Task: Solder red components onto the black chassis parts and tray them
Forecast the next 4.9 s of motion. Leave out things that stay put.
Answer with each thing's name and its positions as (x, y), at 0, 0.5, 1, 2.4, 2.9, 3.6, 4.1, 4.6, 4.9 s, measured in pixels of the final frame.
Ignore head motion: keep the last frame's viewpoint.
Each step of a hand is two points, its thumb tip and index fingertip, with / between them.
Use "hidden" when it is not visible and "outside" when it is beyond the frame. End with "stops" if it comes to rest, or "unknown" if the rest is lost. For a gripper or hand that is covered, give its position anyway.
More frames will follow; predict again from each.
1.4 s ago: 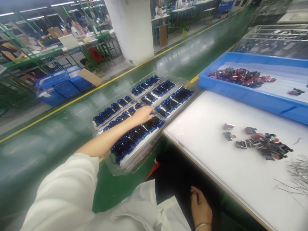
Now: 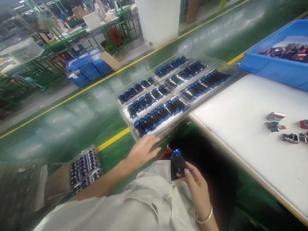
clear plastic compartment tray: (166, 93) (169, 93) (172, 89) (167, 91) stops
black and blue chassis part: (179, 162) (176, 161) (166, 149) hidden hidden hidden hidden hidden hidden
left hand: (159, 150)/(161, 142) (144, 143)/(143, 141) (144, 137)/(140, 134) (145, 142)/(143, 141) (146, 144)/(144, 142) (144, 134)/(141, 132) (145, 127)/(145, 128) stops
right hand: (185, 168)/(182, 163) (185, 165)/(180, 161) (170, 153)/(169, 148) (152, 152)/(149, 147) (160, 150)/(157, 146) (168, 151)/(164, 150) (169, 150)/(164, 150) (170, 137)/(165, 132) (157, 122)/(159, 117)

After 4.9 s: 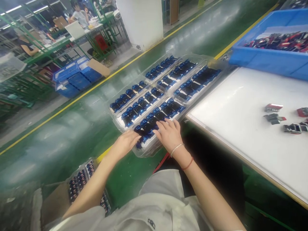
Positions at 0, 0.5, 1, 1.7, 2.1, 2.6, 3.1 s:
black and blue chassis part: (139, 139) (129, 140) (144, 157) (170, 149) (169, 136) (168, 129) hidden
left hand: (140, 137)/(141, 138) (131, 131)/(132, 134) (142, 139)/(146, 151) (148, 147)/(143, 148) stops
right hand: (154, 128)/(156, 123) (154, 129)/(156, 124) (152, 163)/(147, 155) (169, 152)/(169, 155) (168, 139)/(173, 139) (172, 131)/(170, 123) (175, 136)/(168, 127)

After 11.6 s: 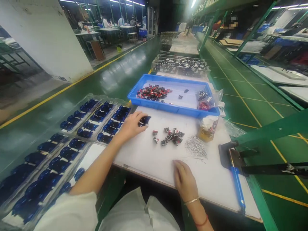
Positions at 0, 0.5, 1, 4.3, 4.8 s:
small bunch of black and blue chassis parts: (143, 121) (162, 116) (161, 119) stops
stack of black and blue chassis parts: (67, 187) (67, 187) (67, 187) (55, 221) (79, 194)
left hand: (145, 127)/(147, 117) (166, 121)/(163, 113) (181, 143)/(178, 133) outside (81, 202)/(84, 196)

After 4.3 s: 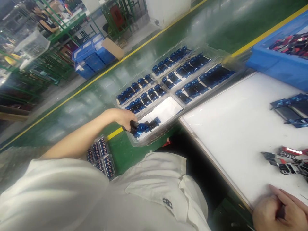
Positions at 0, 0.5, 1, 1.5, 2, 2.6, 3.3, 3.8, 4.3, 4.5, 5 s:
stack of black and blue chassis parts: (142, 128) (154, 123) (200, 119) (284, 112) outside (292, 129) stops
white paper liner sheet: (160, 116) (160, 116) (160, 116) (160, 116) (160, 116) (160, 116) (161, 114) (161, 115) (159, 102) (170, 72) (210, 74)
left hand: (131, 129)/(133, 128) (154, 129)/(154, 126) unknown

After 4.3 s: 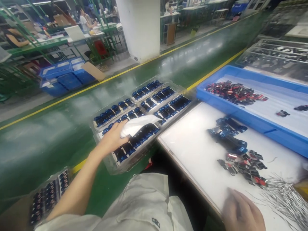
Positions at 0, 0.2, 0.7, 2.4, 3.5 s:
white paper liner sheet: (140, 124) (148, 102) (176, 103) (172, 106) (172, 106)
bunch of black and blue chassis parts: (146, 133) (146, 133) (146, 133) (149, 130) (211, 121)
left hand: (129, 136)/(128, 120) (139, 119)/(136, 104) (173, 112)/(169, 99) (151, 126)/(147, 123) (222, 113)/(217, 113)

